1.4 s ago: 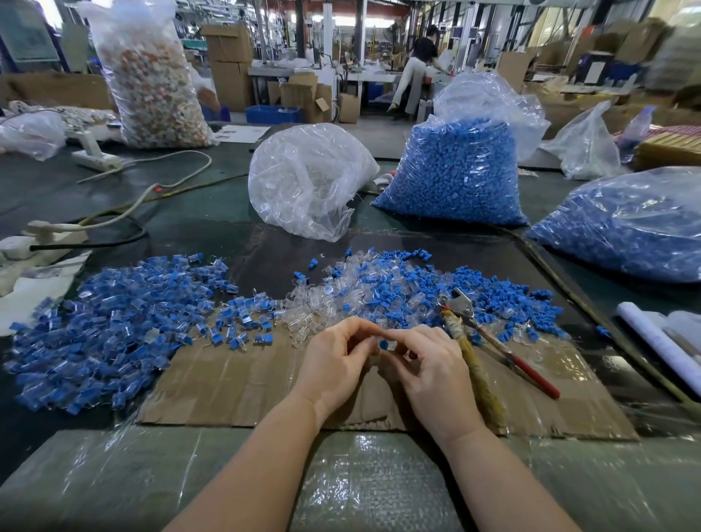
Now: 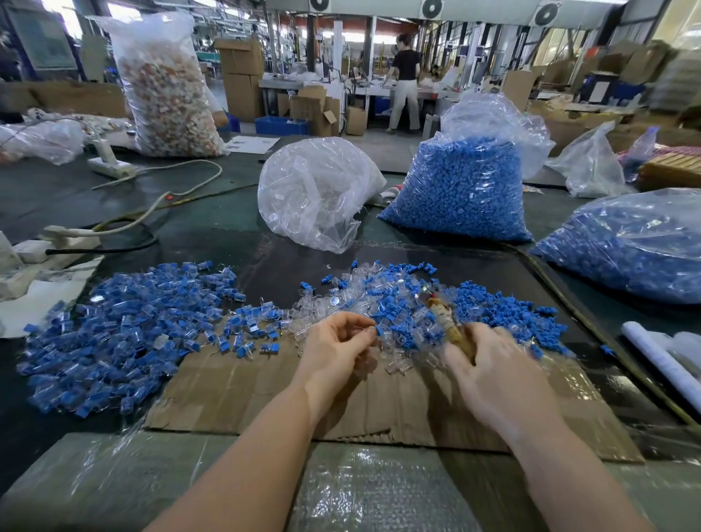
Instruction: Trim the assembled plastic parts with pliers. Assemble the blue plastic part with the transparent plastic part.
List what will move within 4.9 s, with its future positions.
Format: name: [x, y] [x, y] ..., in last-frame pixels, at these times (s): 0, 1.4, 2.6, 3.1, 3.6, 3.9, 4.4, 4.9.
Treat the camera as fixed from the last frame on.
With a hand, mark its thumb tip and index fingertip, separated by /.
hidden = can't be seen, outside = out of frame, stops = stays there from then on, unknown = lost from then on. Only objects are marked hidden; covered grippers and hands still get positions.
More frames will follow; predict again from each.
pliers with red and yellow handles: [456, 332] [414, 360] [463, 351] [461, 341] [473, 349] stops
small transparent plastic part: hidden hidden hidden hidden [355, 336] [357, 337] [366, 336] [385, 355]
small blue plastic part: hidden hidden hidden hidden hidden [382, 299] [401, 347] [390, 355]
left hand: [373, 332]/[375, 327] [366, 323]/[369, 317] [309, 314]/[312, 306] [357, 339]/[358, 327] [360, 332]/[360, 328] [356, 338]/[362, 325] [367, 338]/[374, 332] [387, 357]/[391, 352]
right hand: [444, 333]/[456, 340] [412, 375]/[418, 382] [445, 350]/[478, 317] [434, 343]/[464, 313] [373, 291]/[384, 300] [385, 288]/[385, 296] [406, 351]/[402, 342] [392, 359]/[391, 361]

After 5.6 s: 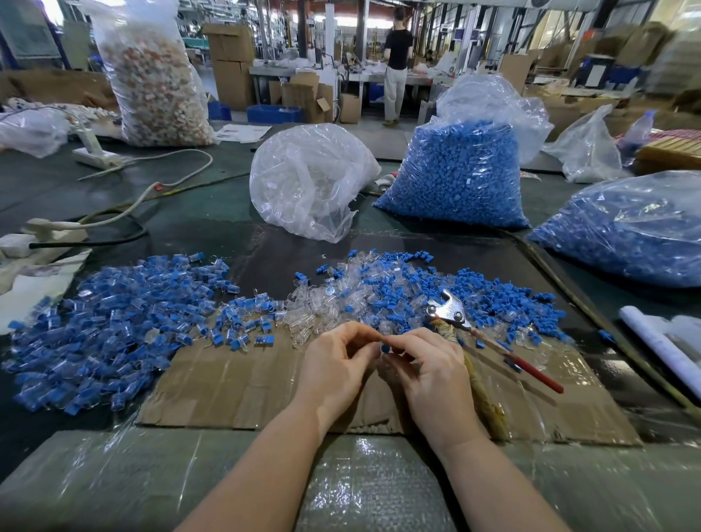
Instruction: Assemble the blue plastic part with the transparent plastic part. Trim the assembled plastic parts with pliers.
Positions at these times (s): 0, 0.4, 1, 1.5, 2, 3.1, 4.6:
pliers with red and yellow handles: [472, 339] [472, 339] [464, 346] [418, 333] [411, 348] [412, 352] [483, 351]
small transparent plastic part: [380, 346] [380, 345] [374, 333] [366, 304] [361, 308] [367, 311] hidden
small blue plastic part: [386, 348] [386, 348] [378, 335] [369, 305] [365, 309] [371, 311] hidden
left hand: [377, 344]/[387, 340] [380, 345]/[385, 341] [375, 336]/[376, 331] [366, 308]/[367, 304] [360, 309]/[360, 307] [363, 314]/[365, 311] [368, 335]/[366, 325]
right hand: [380, 356]/[377, 341] [372, 356]/[377, 344] [445, 354]/[491, 317] [405, 332]/[424, 361] [411, 377]/[417, 377] [407, 354]/[411, 369] [419, 329]/[416, 323]

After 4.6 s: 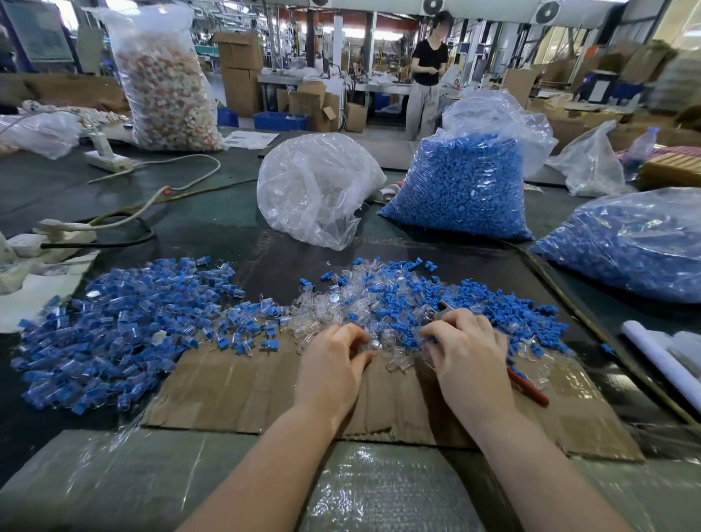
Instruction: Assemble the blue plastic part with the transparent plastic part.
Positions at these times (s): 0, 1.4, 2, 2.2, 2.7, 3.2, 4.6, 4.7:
small transparent plastic part: hidden [360, 337] [369, 345] [372, 343] [373, 345] [373, 347] stops
small blue plastic part: hidden hidden hidden hidden [398, 335] [384, 349] [381, 356] [382, 356]
left hand: [374, 343]/[371, 333] [367, 337]/[370, 329] [366, 349]/[374, 331] [371, 347]/[376, 332] [373, 351]/[382, 329] [373, 350]/[378, 346] stops
right hand: [424, 339]/[421, 332] [413, 321]/[398, 317] [398, 310]/[391, 308] [382, 306]/[382, 306] [397, 333]/[398, 340] [390, 353]/[391, 359] [375, 363]/[372, 345] [375, 365]/[372, 347]

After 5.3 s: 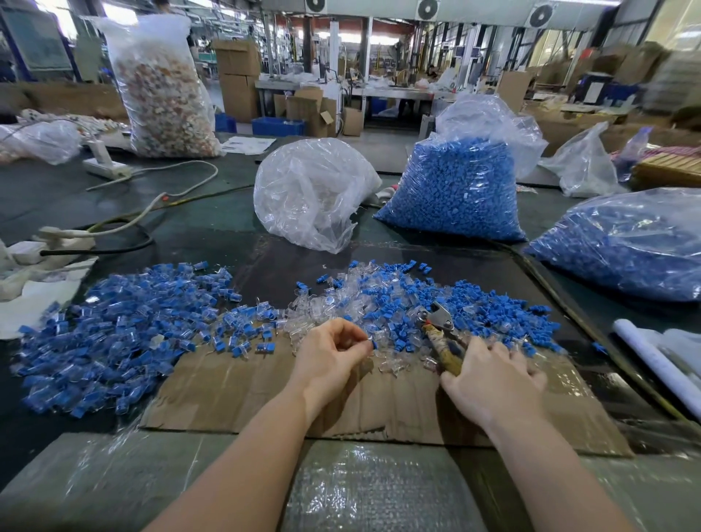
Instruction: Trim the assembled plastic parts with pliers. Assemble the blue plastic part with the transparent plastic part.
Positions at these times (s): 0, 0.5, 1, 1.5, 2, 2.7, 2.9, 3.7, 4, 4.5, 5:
pliers with red and yellow handles: [452, 353] [408, 343] [400, 356] [400, 357] [397, 363] [445, 347] [442, 349] [461, 352] stops
small transparent plastic part: [369, 341] [364, 314] [358, 316] [360, 318] [358, 318] hidden hidden hidden hidden hidden hidden
small blue plastic part: [373, 343] [368, 315] [362, 317] [363, 320] [362, 320] hidden hidden hidden hidden hidden hidden
left hand: [372, 344]/[368, 340] [366, 318]/[363, 315] [357, 320]/[356, 318] [358, 321]/[356, 318] [357, 323]/[357, 318] [255, 314]/[256, 301] [325, 326]/[330, 317] [376, 343]/[379, 337] [365, 339]/[374, 332] [373, 338]/[379, 337] [370, 348]/[376, 344]
right hand: [436, 363]/[467, 345] [401, 352]/[411, 370] [417, 389]/[405, 377] [416, 385]/[402, 381] [399, 376]/[403, 381] [435, 349]/[459, 321] [428, 347]/[462, 315] [413, 315]/[415, 307] [401, 307]/[410, 311] [408, 314]/[404, 320] [390, 351]/[393, 357]

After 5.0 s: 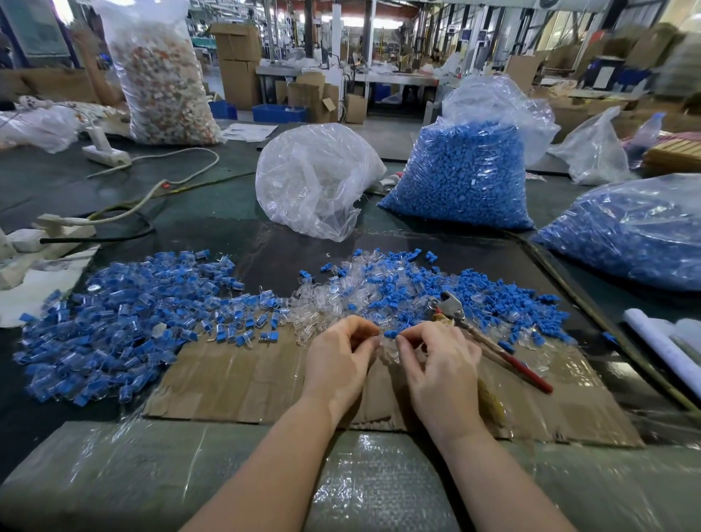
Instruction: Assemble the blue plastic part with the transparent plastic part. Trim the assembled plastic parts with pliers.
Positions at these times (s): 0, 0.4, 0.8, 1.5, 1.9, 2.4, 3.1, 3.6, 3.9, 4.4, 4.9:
pliers with red and yellow handles: [476, 338] [476, 338] [476, 338] [476, 338] [476, 338] [469, 343] [410, 342] [400, 339] [403, 342] [428, 327] [460, 338]
small transparent plastic part: [380, 335] [381, 340] [380, 339] [383, 341] [383, 340] [378, 332] [358, 305] [357, 302] [359, 302] [309, 293] hidden
small blue plastic part: [391, 335] [389, 341] [387, 342] [389, 345] [387, 344] [383, 334] [362, 305] [360, 302] [363, 302] hidden hidden
left hand: [376, 337]/[383, 333] [379, 341]/[384, 336] [378, 336]/[387, 333] [384, 342]/[389, 338] [382, 340]/[385, 337] [380, 332]/[381, 328] [355, 307]/[358, 304] [353, 303]/[355, 301] [356, 304]/[358, 304] [306, 295]/[309, 294] [280, 298]/[280, 286]
right hand: [397, 341]/[400, 346] [396, 350]/[405, 359] [389, 348]/[391, 344] [378, 349]/[385, 341] [400, 343]/[406, 325] [456, 347]/[484, 333] [409, 365]/[409, 365] [402, 365]/[401, 363] [402, 361]/[407, 366] [415, 342]/[414, 310] [451, 339]/[475, 304]

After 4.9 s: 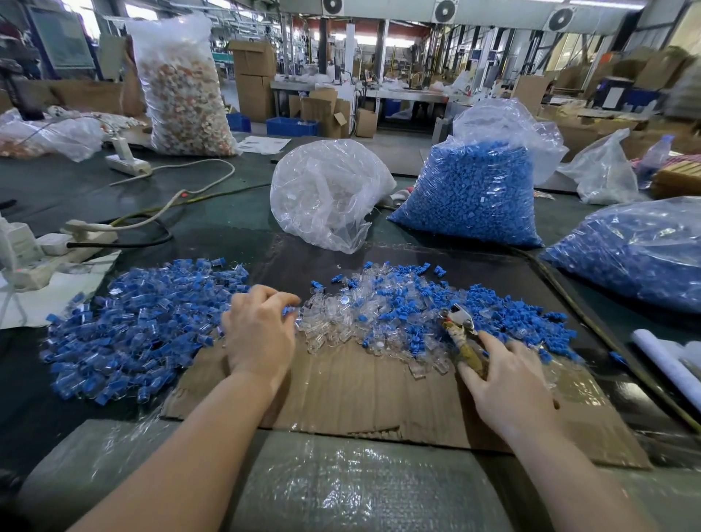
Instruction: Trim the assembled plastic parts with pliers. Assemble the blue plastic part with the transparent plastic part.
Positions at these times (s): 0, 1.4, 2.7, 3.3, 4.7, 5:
pliers with red and yellow handles: [469, 352] [486, 349] [486, 349] [486, 349] [473, 354] [444, 339]
small transparent plastic part: hidden [397, 354] [394, 345] [401, 353] [391, 339] [382, 326]
small blue plastic part: hidden [417, 345] [405, 349] [407, 353] [395, 342] [385, 328]
left hand: [293, 307]/[293, 296] [397, 349]/[403, 339] [390, 345]/[397, 343] [400, 355]/[408, 350] [389, 340]/[390, 336] [382, 332]/[382, 327]
right hand: [459, 353]/[483, 320] [421, 342]/[416, 340] [411, 352]/[417, 367] [408, 359]/[417, 373] [463, 360]/[491, 342] [432, 343]/[444, 363]

